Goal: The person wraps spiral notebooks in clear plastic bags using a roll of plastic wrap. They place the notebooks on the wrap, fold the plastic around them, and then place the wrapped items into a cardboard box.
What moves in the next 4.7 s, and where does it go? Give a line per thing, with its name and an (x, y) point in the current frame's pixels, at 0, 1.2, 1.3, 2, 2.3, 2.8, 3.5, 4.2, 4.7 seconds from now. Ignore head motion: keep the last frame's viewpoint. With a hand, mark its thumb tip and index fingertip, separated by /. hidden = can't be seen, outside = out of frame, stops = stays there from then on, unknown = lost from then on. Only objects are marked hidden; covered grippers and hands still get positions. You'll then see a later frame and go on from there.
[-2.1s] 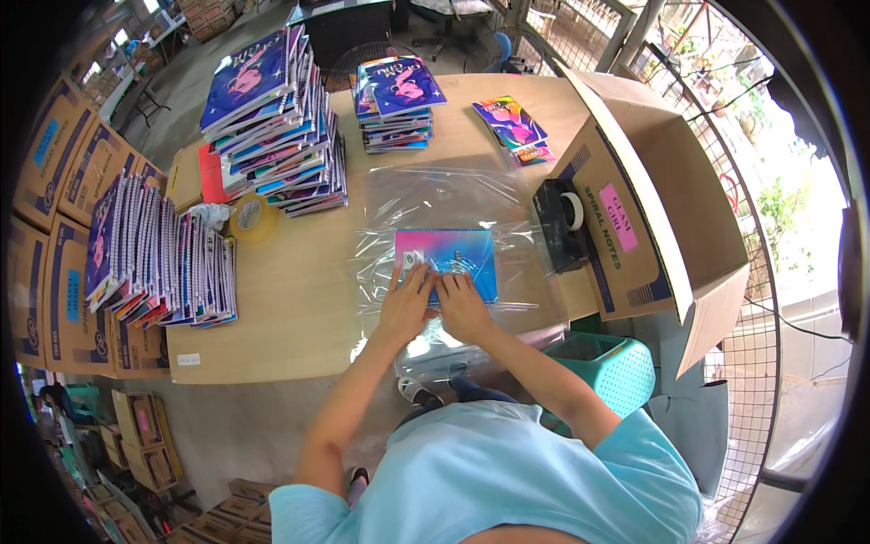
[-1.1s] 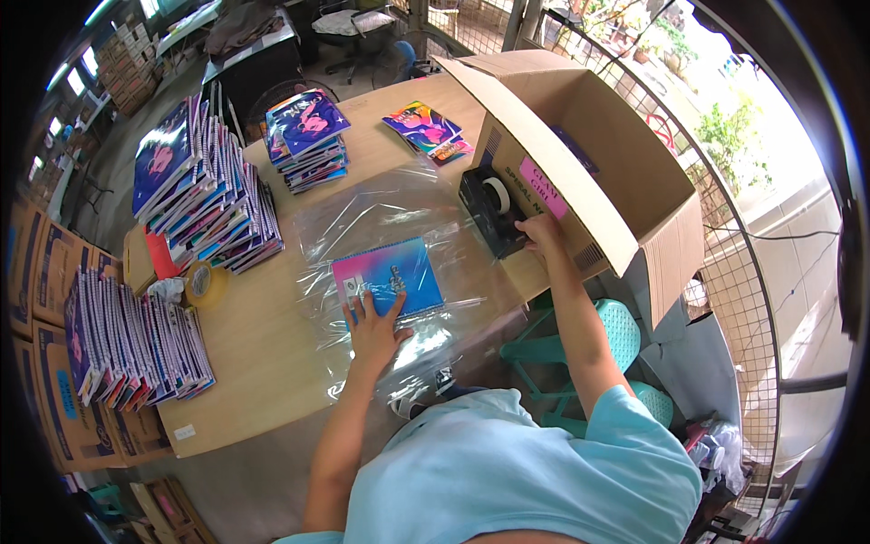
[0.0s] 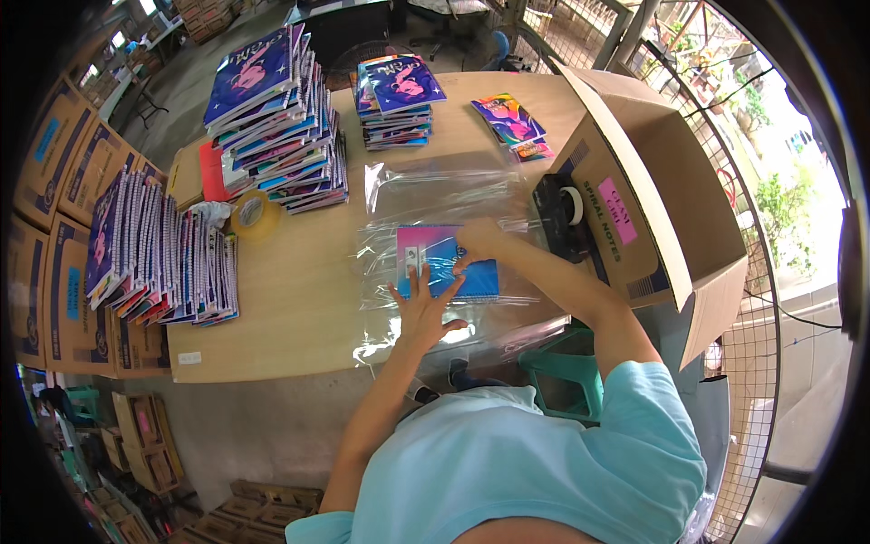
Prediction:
bundle of small spiral notebooks: (447, 261) (427, 231) (427, 231) (455, 272) (459, 265) (451, 274) (461, 274) (459, 269) (462, 262)
clear plastic wrapping sheet: (447, 264) (430, 233) (430, 233) (454, 268) (458, 256) (448, 267) (457, 269) (457, 263) (462, 261)
left hand: (460, 319)/(460, 277) (439, 314)/(417, 285) (430, 302)/(404, 280) (454, 298)/(405, 266) (429, 296)/(404, 246) (415, 233)/(407, 208) (441, 331)/(446, 281) (449, 327)/(472, 269) (423, 330)/(464, 282)
right hand: (459, 273)/(469, 252) (466, 208)/(465, 192) (476, 184)/(483, 175) (475, 294)/(491, 253) (498, 302)/(540, 226) (448, 302)/(454, 258) (501, 237)/(494, 196) (519, 252)/(499, 227) (532, 246)/(519, 246)

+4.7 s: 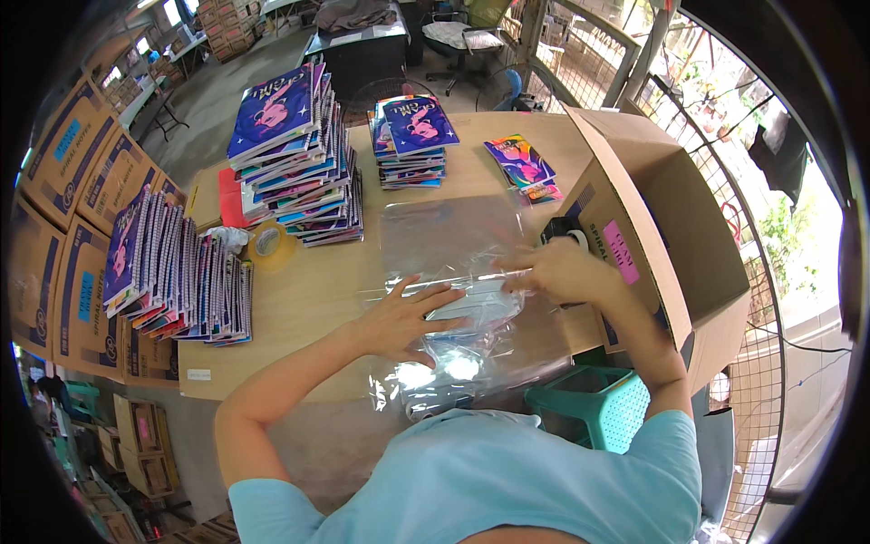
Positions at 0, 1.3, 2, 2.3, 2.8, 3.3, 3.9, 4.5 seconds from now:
left hand: (431, 367)/(471, 324) (446, 415)/(470, 381) (426, 363)/(464, 318) (445, 369)/(468, 317) (429, 368)/(463, 322) (429, 366)/(464, 321) (437, 366)/(466, 322) (460, 221)/(448, 179)
right hand: (537, 291)/(524, 290) (468, 303)/(470, 298) (465, 302)/(450, 256) (457, 301)/(469, 216) (572, 261)/(583, 260) (581, 301)/(580, 306) (453, 298)/(457, 220) (481, 310)/(486, 289)

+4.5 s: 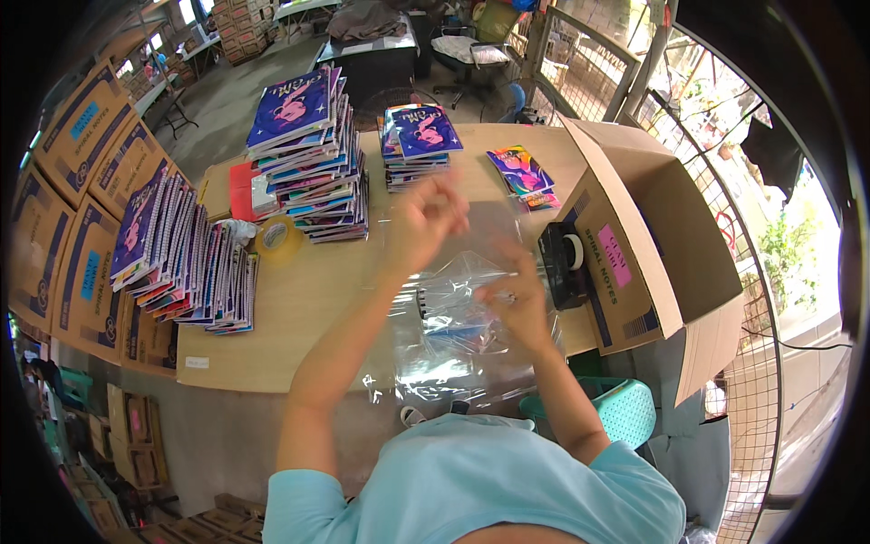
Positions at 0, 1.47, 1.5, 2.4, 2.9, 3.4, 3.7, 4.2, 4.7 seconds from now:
bundle of small spiral notebooks: (468, 305) (468, 292) (467, 292) (469, 295) (473, 295) (470, 295) (468, 295) (483, 291) (461, 306)
clear plastic wrapping sheet: (468, 302) (468, 292) (467, 292) (469, 295) (473, 295) (470, 295) (468, 295) (483, 291) (461, 304)
left hand: (462, 213)/(452, 176) (451, 296)/(448, 291) (451, 295)/(448, 289) (461, 314)/(467, 274) (462, 314)/(470, 273) (461, 314)/(468, 271) (477, 314)/(466, 272) (460, 296)/(433, 258) (434, 334)/(402, 272)
right hand: (479, 299)/(484, 279) (472, 318)/(468, 315) (471, 319)/(467, 316) (581, 281)/(581, 288) (582, 304)/(576, 310) (476, 319)/(476, 330) (470, 311)/(472, 325) (473, 339)/(451, 329) (491, 344)/(508, 282)

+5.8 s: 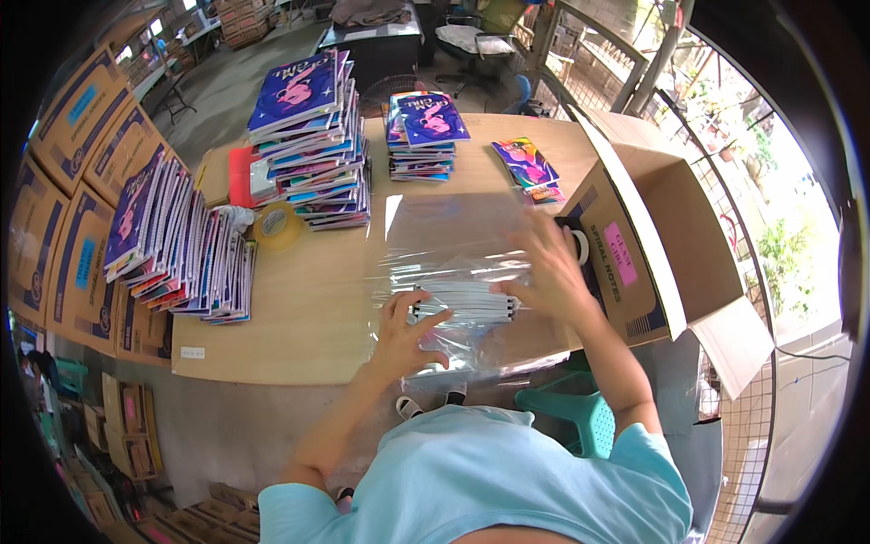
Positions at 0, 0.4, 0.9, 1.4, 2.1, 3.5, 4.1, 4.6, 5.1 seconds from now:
left hand: (449, 365)/(447, 313) (413, 363)/(454, 313) (412, 360)/(471, 324) (421, 366)/(462, 311) (415, 360)/(459, 315) (473, 291)/(474, 271) (437, 331)/(428, 300) (439, 294)/(423, 293) (437, 299)/(438, 297)
right hand: (503, 280)/(514, 261) (529, 307)/(524, 301) (472, 308)/(471, 299) (459, 312)/(467, 233) (586, 270)/(589, 277) (497, 312)/(528, 250) (479, 327)/(490, 307) (484, 294)/(490, 284) (483, 303)/(474, 287)

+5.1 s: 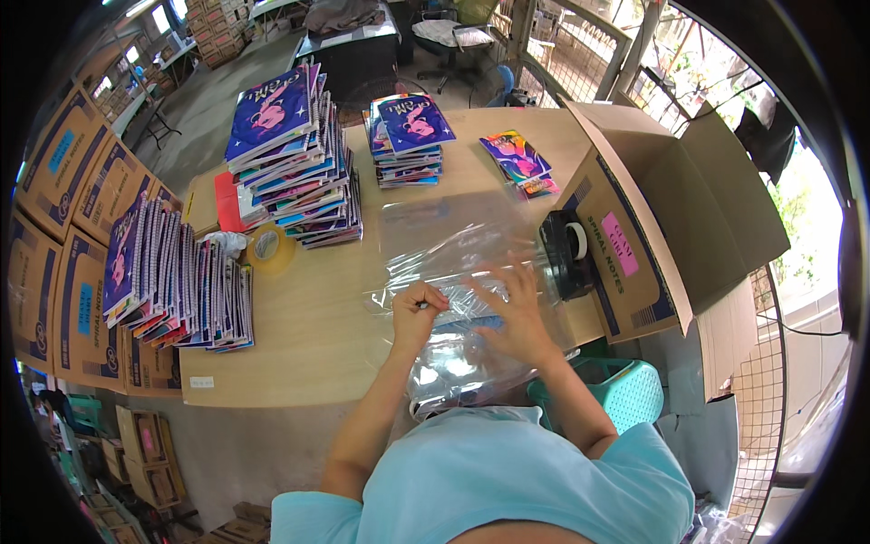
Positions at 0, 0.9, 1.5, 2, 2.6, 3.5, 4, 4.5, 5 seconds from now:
bundle of small spiral notebooks: (465, 305) (472, 305) (478, 305) (471, 306) (468, 367) (749, 197) (712, 232) (695, 239) (623, 295)
clear plastic wrapping sheet: (465, 302) (472, 305) (478, 305) (471, 306) (468, 367) (749, 197) (712, 232) (695, 239) (623, 295)
left hand: (439, 310)/(440, 308) (459, 327)/(459, 284) (462, 326)/(463, 283) (471, 326)/(460, 284) (436, 357)/(443, 356) (435, 347)/(412, 301) (418, 346)/(405, 293) (433, 348)/(411, 301) (451, 347)/(423, 305)
right hand: (486, 312)/(475, 298) (584, 275)/(594, 269) (580, 302)/(575, 307) (480, 329)/(493, 332) (473, 366)/(498, 318) (744, 226)/(763, 194) (705, 224)/(699, 182) (700, 220)/(699, 204) (625, 310)/(622, 288)

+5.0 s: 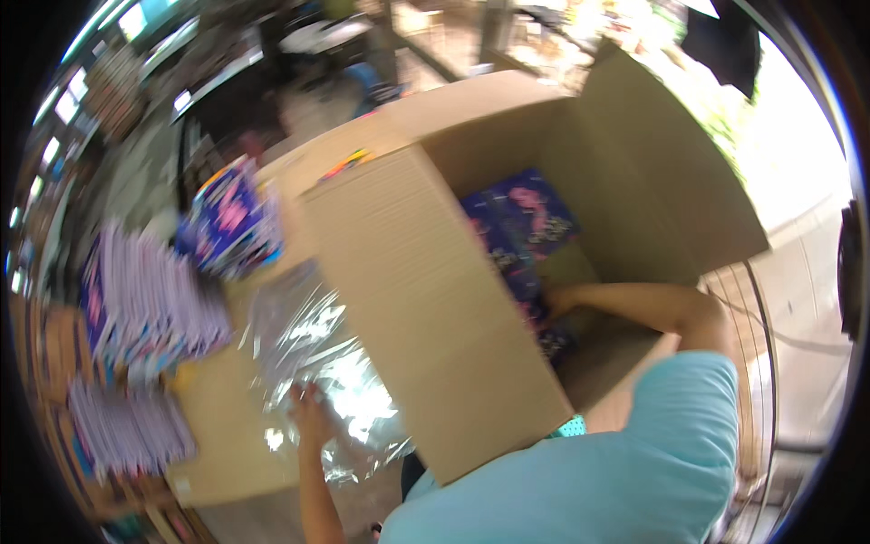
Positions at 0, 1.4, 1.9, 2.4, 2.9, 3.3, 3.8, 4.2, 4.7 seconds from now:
bundle of small spiral notebooks: (228, 215) (228, 215) (228, 215) (237, 203) (241, 213) (335, 352) (301, 402) (309, 399) (310, 420)
left hand: (350, 420)/(313, 384) (330, 366)/(319, 336) (215, 252)/(215, 259) (213, 195)/(224, 218) (231, 239)/(230, 226) (295, 418)/(245, 353) (314, 423)/(277, 373) (324, 422)/(286, 370) (323, 448)/(271, 385)
right hand: (541, 334)/(538, 300) (470, 425)/(442, 424) (320, 271)/(326, 263) (254, 200)/(271, 206) (299, 206)/(299, 195) (374, 322)/(358, 319) (347, 404)/(361, 328) (356, 413)/(365, 334) (355, 430)/(365, 363)

